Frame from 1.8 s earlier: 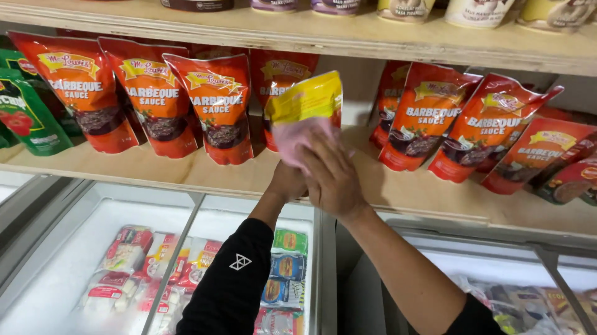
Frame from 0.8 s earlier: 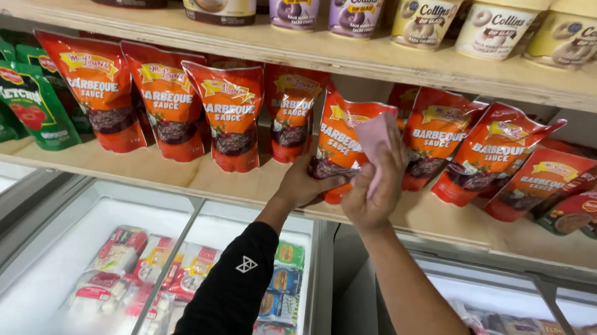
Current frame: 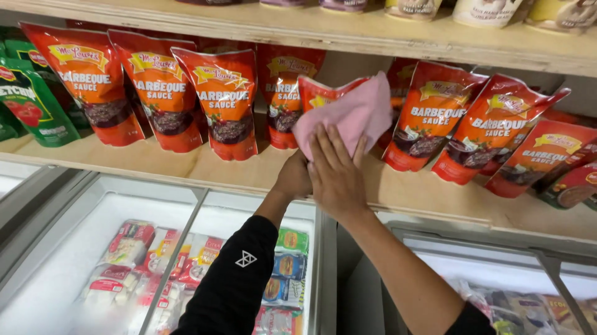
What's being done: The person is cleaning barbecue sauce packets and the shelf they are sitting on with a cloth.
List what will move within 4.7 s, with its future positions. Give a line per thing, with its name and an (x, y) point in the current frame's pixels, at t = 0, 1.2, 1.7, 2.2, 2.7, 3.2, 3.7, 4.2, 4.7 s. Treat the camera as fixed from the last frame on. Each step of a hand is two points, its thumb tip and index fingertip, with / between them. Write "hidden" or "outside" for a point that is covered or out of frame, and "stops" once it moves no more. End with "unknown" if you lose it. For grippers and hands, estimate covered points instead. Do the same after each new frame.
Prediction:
pink cloth: (347, 116) (307, 170) (328, 177) (320, 168) (313, 172) (335, 142) (350, 159) (350, 134) (350, 114)
red barbecue sauce pouch: (328, 116) (283, 110) (282, 108) stops
left hand: (328, 170)/(315, 141) (273, 102)/(247, 81) (297, 166)/(256, 121) (297, 167)/(256, 121) (296, 165)/(257, 118) (328, 206)/(329, 193) (312, 167)/(312, 165) (327, 183)/(316, 178) (338, 176)/(338, 177)
right hand: (311, 164)/(312, 135) (292, 173)/(305, 147) (316, 143)/(317, 137) (306, 131)/(305, 122) (312, 152)/(316, 137) (336, 143)/(332, 129) (336, 177)/(349, 156) (338, 128)/(348, 119) (348, 136)/(352, 126)

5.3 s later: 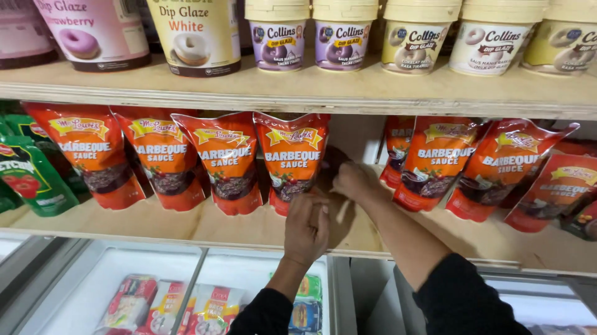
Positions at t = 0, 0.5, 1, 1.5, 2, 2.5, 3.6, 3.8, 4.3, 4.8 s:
pink cloth: (331, 163) (332, 202) (343, 218) (357, 237) (317, 230) (495, 251) (368, 178) (340, 165) (351, 201) (344, 192)
left hand: (324, 208)/(325, 202) (312, 208)/(313, 208) (226, 201)/(227, 205) (219, 213)/(219, 211) (303, 228)/(302, 224) (347, 223)/(342, 219) (336, 211)/(339, 206) (333, 211)/(337, 207) (330, 208)/(335, 208) (326, 217)/(329, 209)
right hand: (337, 183)/(343, 178) (323, 231)/(318, 213) (212, 255)/(216, 232) (361, 259)/(350, 254) (332, 258)/(322, 244) (441, 268)/(435, 247) (353, 186)/(352, 169) (333, 176)/(337, 170) (334, 233)/(331, 227) (341, 221)/(335, 191)

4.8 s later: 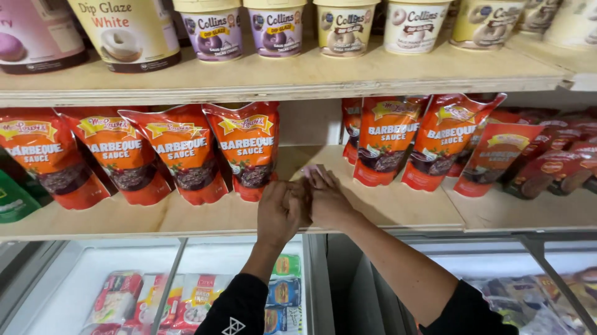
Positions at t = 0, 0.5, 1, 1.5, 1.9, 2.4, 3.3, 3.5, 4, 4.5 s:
pink cloth: (313, 173) (310, 203) (306, 238) (420, 199) (411, 202) (419, 196) (430, 120) (402, 117) (376, 125) (402, 116)
red barbecue sauce pouch: (385, 140) (385, 140) (385, 140) (385, 140) (397, 134) (387, 149) (360, 164) (348, 163) stops
left hand: (292, 197)/(295, 190) (282, 196)/(288, 190) (287, 186)/(288, 182) (292, 178)/(251, 161) (399, 174)/(368, 145) (390, 185)/(370, 165) (365, 209)/(356, 185) (360, 206)/(351, 185) (360, 211)/(352, 182) (360, 211)/(353, 185)
right hand: (312, 201)/(305, 172) (273, 173)/(270, 159) (308, 238)/(307, 237) (410, 196)/(411, 178) (427, 172)/(412, 175) (454, 174)/(430, 183) (448, 121)/(453, 99) (367, 138)/(386, 107) (356, 163)/(368, 141) (370, 136)/(384, 122)

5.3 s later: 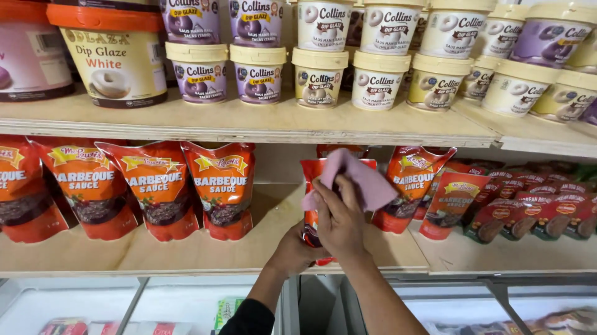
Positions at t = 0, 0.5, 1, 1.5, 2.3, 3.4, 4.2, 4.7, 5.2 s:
pink cloth: (356, 181) (329, 179) (419, 184) (320, 190) (326, 232) (302, 207) (355, 224) (335, 226) (332, 224)
red barbecue sauce pouch: (319, 209) (319, 207) (329, 211) (309, 208) (299, 193) (334, 185) (319, 191) (309, 205) (318, 196)
left hand: (332, 252)/(326, 232) (333, 249)/(329, 233) (331, 244)/(327, 224) (330, 251)/(323, 217) (311, 219)/(299, 206) (332, 235)/(316, 207) (327, 226)/(313, 200) (312, 215)/(294, 202) (315, 189)/(288, 165)
right hand: (317, 197)/(316, 183) (327, 194)/(334, 168) (392, 191)/(385, 185) (321, 212)/(325, 182) (327, 238)/(330, 219) (326, 226)/(319, 203) (334, 226)/(335, 220) (330, 240)/(334, 241) (308, 251)/(331, 218)

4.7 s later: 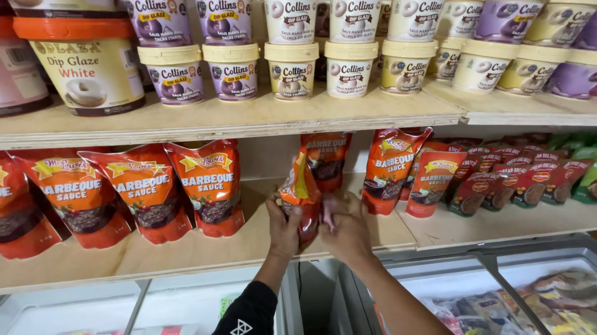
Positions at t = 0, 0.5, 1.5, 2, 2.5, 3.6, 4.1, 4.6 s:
pink cloth: (328, 214) (325, 213) (311, 203) (290, 189) (287, 191) (330, 197) (343, 226) (347, 155)
red barbecue sauce pouch: (301, 195) (315, 183) (290, 175) (271, 164) (261, 168) (273, 164) stops
red barbecue sauce pouch: (326, 158) (326, 158) (326, 158) (326, 158) (326, 158) (328, 156) (339, 188) (328, 181)
left hand: (305, 205)/(286, 194) (306, 179)/(278, 157) (289, 215)/(269, 194) (276, 220)/(268, 202) (286, 223)/(272, 205) (285, 215)/(262, 199) (324, 230)/(305, 193) (335, 227)/(325, 211)
right hand: (324, 229)/(328, 229) (303, 241)/(323, 207) (296, 213)/(306, 207) (275, 198)/(289, 199) (276, 202)/(287, 194) (315, 181)/(343, 168) (325, 221)/(332, 203) (325, 166)/(349, 139)

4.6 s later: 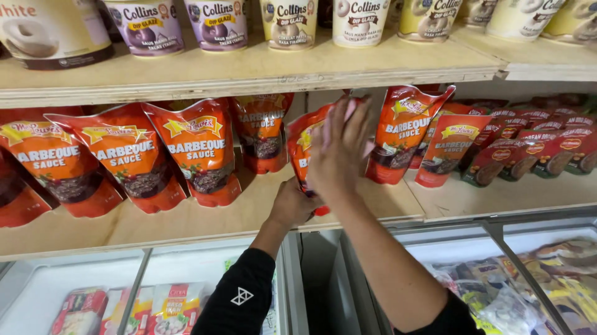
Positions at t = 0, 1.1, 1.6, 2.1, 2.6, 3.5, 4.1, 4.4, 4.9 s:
pink cloth: (345, 121) (256, 210) (301, 204) (334, 152) (333, 182) (295, 135) (312, 159) (319, 169) (318, 167)
red barbecue sauce pouch: (310, 154) (297, 162) (297, 153) (317, 168) (322, 168) (291, 155) (295, 158) (284, 157) (291, 162)
left hand: (331, 200)/(321, 183) (317, 193)/(307, 172) (314, 198)/(305, 176) (304, 191)/(296, 156) (298, 181)/(274, 149) (279, 132)/(293, 126) (268, 132)/(279, 113) (275, 143)/(271, 117) (281, 184)/(266, 148)
right hand: (320, 134)/(347, 103) (261, 198)/(268, 158) (295, 205)/(284, 186) (345, 147)/(362, 125) (322, 161)/(316, 156) (285, 134)/(294, 105) (309, 184)/(304, 162) (308, 203)/(327, 162) (301, 190)/(328, 162)

